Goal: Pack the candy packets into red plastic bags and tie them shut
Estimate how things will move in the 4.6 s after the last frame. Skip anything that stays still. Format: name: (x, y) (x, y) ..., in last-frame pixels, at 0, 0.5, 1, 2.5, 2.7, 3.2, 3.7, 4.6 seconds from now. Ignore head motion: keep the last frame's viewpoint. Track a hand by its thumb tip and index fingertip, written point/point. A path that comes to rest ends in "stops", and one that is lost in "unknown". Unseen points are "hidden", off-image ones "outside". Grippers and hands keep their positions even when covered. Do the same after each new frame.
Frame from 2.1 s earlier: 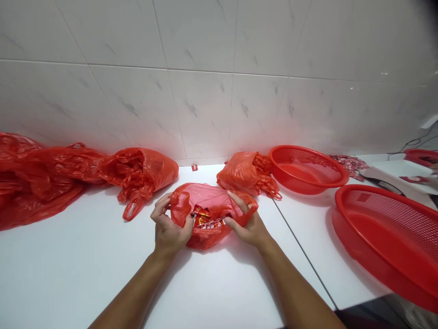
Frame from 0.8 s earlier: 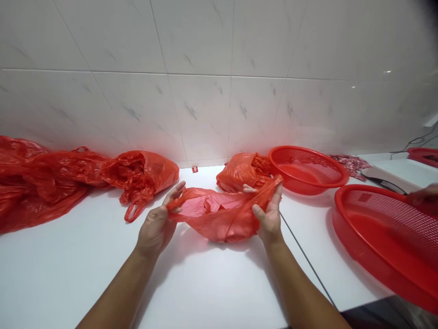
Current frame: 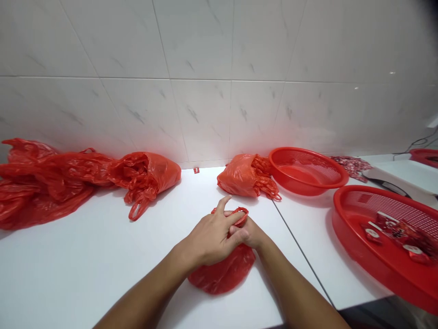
red plastic bag: (222, 267) (223, 270) (221, 268) (222, 258) (224, 261) (225, 261) (222, 262) (217, 235)
left hand: (247, 232)/(246, 229) (225, 232)/(235, 219) (223, 234)/(229, 232) (218, 218)/(222, 221) (224, 229)/(229, 230) (228, 237)/(232, 231) (218, 233)/(222, 227) (197, 205)/(193, 209)
right hand: (227, 230)/(218, 229) (218, 228)/(213, 233) (220, 216)/(229, 235) (227, 208)/(218, 214) (227, 208)/(221, 226) (230, 214)/(228, 224) (227, 225)/(226, 231) (251, 199)/(244, 216)

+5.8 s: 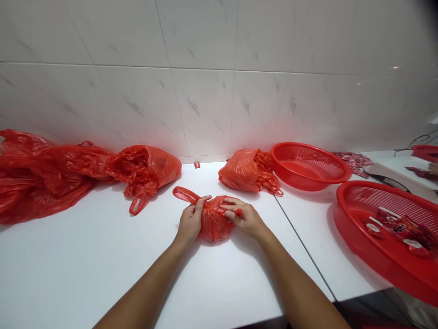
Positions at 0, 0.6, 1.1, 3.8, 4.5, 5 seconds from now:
red bag stuffed with plastic bags: (146, 169) (146, 169) (146, 169) (146, 169) (161, 166) (170, 164)
left hand: (205, 200)/(211, 199) (197, 197)/(207, 201) (226, 239)/(224, 204) unknown
right hand: (225, 216)/(220, 206) (237, 198)/(233, 209) (223, 217)/(220, 210) (237, 204)/(236, 208) (237, 202)/(236, 206) (243, 193)/(237, 197)

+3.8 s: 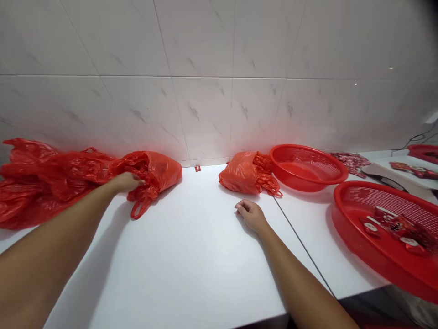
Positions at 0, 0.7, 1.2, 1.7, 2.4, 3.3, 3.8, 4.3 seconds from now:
red plastic bag: hidden hidden (186, 176) (210, 208) (220, 221) (216, 224) (219, 221) (224, 221)
red bag stuffed with plastic bags: (151, 172) (164, 170) (172, 168) stops
right hand: (238, 206)/(236, 209) (238, 204)/(237, 208) (243, 195)/(238, 199) (224, 221)/(224, 202) (235, 239)/(226, 232) unknown

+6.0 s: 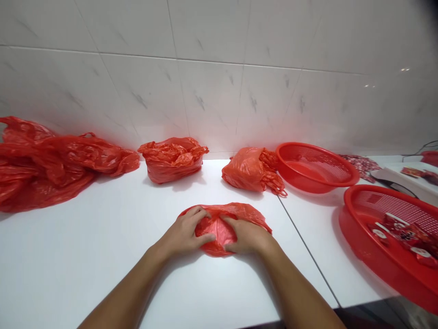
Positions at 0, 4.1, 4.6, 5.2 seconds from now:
red plastic bag: (220, 228) (229, 228) stops
bunch of red candy packets: (399, 233) hidden hidden (380, 176)
left hand: (211, 232)/(211, 222) (214, 243)/(219, 212) (214, 243)/(219, 212) (215, 247)/(219, 214)

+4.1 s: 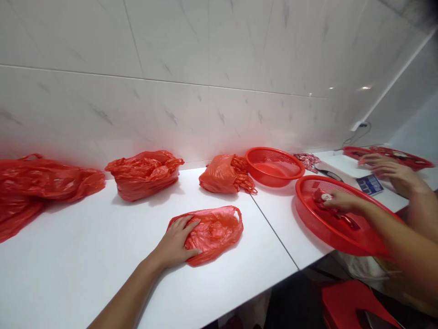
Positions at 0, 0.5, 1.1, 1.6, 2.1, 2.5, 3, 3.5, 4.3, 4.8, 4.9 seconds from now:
red plastic bag: (211, 234) (211, 234) (212, 236) (204, 244) (206, 241) (205, 241) (206, 240) (205, 239) (208, 239) (204, 238) (204, 239)
bunch of red candy packets: hidden hidden (315, 171) (206, 226) (216, 218) (208, 226) (212, 222) (213, 224) (224, 211) (212, 219) (211, 223)
left hand: (198, 251)/(200, 221) (198, 251)/(200, 221) (199, 255)/(200, 223) (195, 257)/(197, 221) (200, 236)/(201, 222) (199, 232)/(202, 222) (200, 231)/(200, 214) (205, 238)/(207, 221) (200, 234)/(209, 224) (206, 241)/(209, 224) (208, 242)/(210, 227)

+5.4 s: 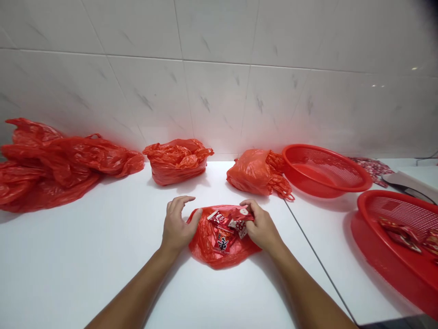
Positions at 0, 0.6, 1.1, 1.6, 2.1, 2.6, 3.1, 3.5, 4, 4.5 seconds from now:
red plastic bag: (220, 239) (223, 239) (225, 236) (223, 230) (223, 232) (223, 228) (222, 230) (221, 228) (218, 205) (227, 246)
left hand: (198, 209)/(195, 200) (197, 214)/(192, 216) (195, 216)/(192, 210) (187, 210)/(186, 199) (187, 225)/(193, 224) (191, 213)/(192, 211) (199, 227)/(180, 231) (166, 198)/(169, 206) (167, 155)/(171, 129) (226, 190)/(229, 162)
right hand: (249, 223)/(240, 207) (262, 217)/(269, 222) (261, 201)/(267, 210) (267, 208)/(261, 207) (267, 208)/(262, 203) (270, 207)/(264, 197) (269, 207)/(263, 193) (271, 207)/(271, 186) (258, 158)/(261, 141) (228, 214)/(226, 181)

